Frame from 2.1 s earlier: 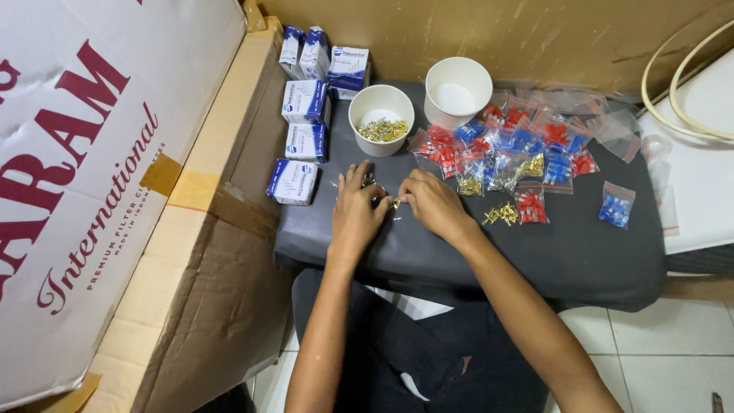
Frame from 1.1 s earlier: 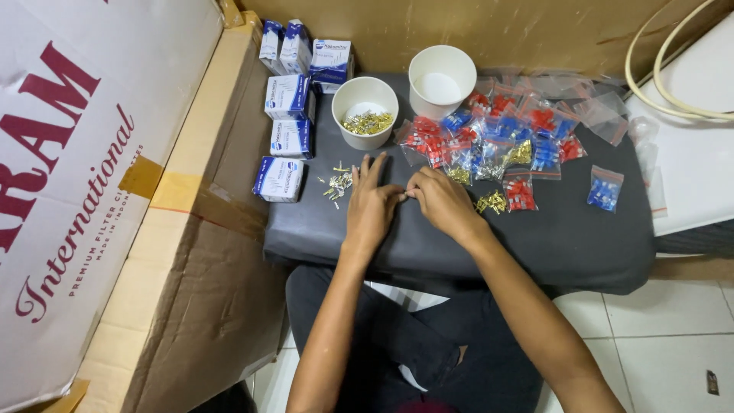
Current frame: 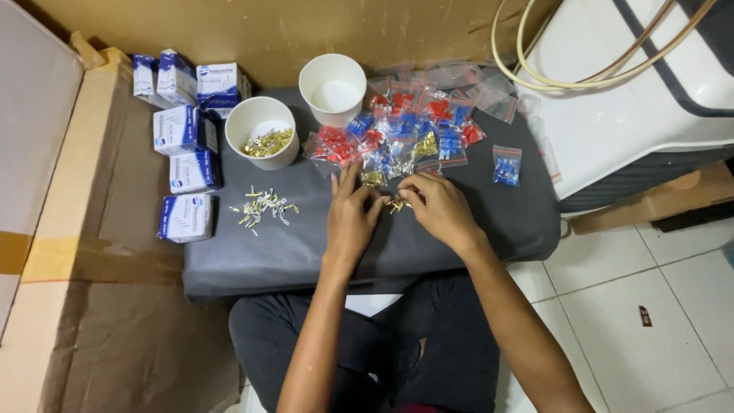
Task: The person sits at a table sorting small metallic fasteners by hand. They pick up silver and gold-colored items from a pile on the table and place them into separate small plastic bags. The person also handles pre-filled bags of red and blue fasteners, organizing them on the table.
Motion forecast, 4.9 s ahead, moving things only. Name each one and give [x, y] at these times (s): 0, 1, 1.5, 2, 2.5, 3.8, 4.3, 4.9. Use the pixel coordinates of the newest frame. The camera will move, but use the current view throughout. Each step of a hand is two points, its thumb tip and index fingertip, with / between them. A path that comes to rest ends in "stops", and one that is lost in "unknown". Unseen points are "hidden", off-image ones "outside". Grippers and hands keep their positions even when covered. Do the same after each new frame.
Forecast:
small bag of red fasteners: [428, 190] [428, 190] [428, 190] [428, 190] [428, 190] [440, 174] [452, 175] [452, 175]
left hand: [389, 201]/[381, 197] [274, 222]/[272, 215] [286, 226]/[285, 220] [290, 223]/[283, 219] [311, 223]/[306, 220] [399, 217]/[390, 200] [401, 212]/[400, 201] [397, 216]/[399, 205]
right hand: [406, 195]/[401, 191] [291, 217]/[294, 216] [301, 212]/[301, 214] [309, 217]/[312, 217] [322, 215]/[325, 218] [443, 206]/[434, 200] [420, 209]/[408, 194] [427, 199]/[413, 186]

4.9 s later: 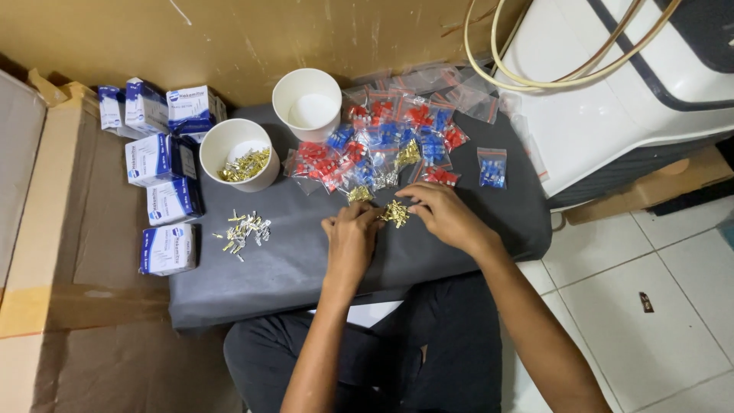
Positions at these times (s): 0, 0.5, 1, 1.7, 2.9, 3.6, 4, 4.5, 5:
left hand: [385, 227]/[387, 216] [386, 225]/[387, 209] [390, 225]/[383, 205] [380, 227]/[377, 210] [223, 244]/[218, 233] [225, 228]/[224, 224] [217, 234]/[211, 229] [226, 242]/[226, 238] [231, 238]/[229, 233]
right hand: [414, 208]/[399, 196] [419, 216]/[405, 200] [417, 223]/[406, 205] [407, 224]/[394, 205] [244, 229]/[243, 226] [245, 228]/[248, 229] [243, 227]/[246, 227] [246, 235]/[246, 235] [255, 229]/[250, 226]

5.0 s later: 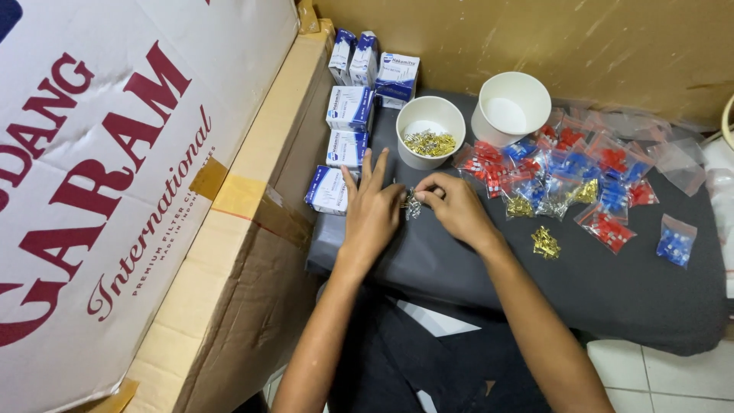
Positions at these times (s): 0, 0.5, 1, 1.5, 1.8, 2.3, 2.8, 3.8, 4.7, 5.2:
left hand: [403, 197]/[403, 192] [442, 210]/[441, 207] [448, 217]/[449, 217] [420, 206]/[421, 211] [429, 207]/[430, 211] [564, 244]/[558, 241] [565, 243]/[564, 237] [394, 217]/[392, 207] [371, 209]/[366, 206] [374, 204]/[368, 206]
right hand: [421, 198]/[418, 193] [445, 205]/[444, 196] [463, 212]/[462, 205] [429, 207]/[425, 201] [466, 206]/[462, 199] [585, 244]/[581, 238] [585, 247]/[579, 239] [428, 214]/[420, 208] [397, 201]/[399, 200] [402, 193]/[399, 193]

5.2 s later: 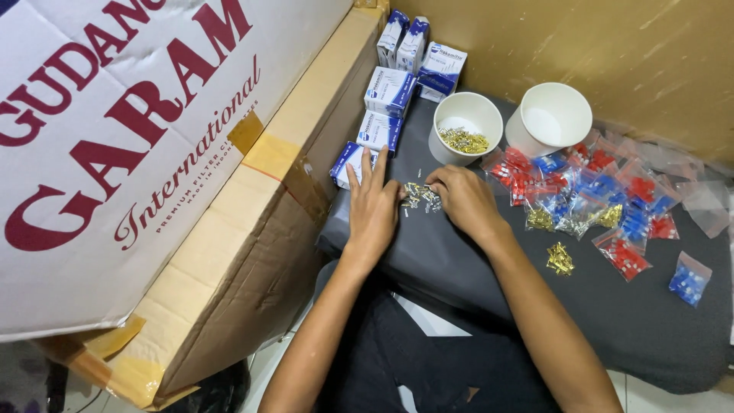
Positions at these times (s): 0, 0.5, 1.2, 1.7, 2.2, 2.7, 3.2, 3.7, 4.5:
left hand: [406, 193]/[399, 194] [407, 195]/[400, 194] [406, 196]/[399, 195] [402, 197]/[395, 194] [413, 199]/[405, 197] [503, 232]/[496, 226] [579, 260]/[573, 253] [572, 259]/[572, 248] [419, 204]/[420, 193]
right hand: [435, 188]/[432, 188] [432, 196]/[427, 194] [432, 196]/[432, 195] [422, 203]/[422, 204] [439, 200]/[437, 201] [522, 236]/[523, 234] [597, 267]/[597, 262] [602, 270]/[598, 263] [458, 214]/[454, 205]

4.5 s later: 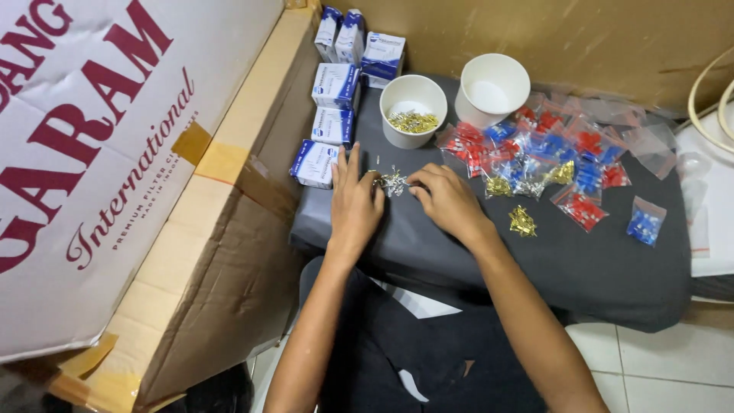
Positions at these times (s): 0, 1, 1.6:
right hand: [416, 191]/[411, 184] [397, 186]/[400, 185] [397, 188]/[400, 189]

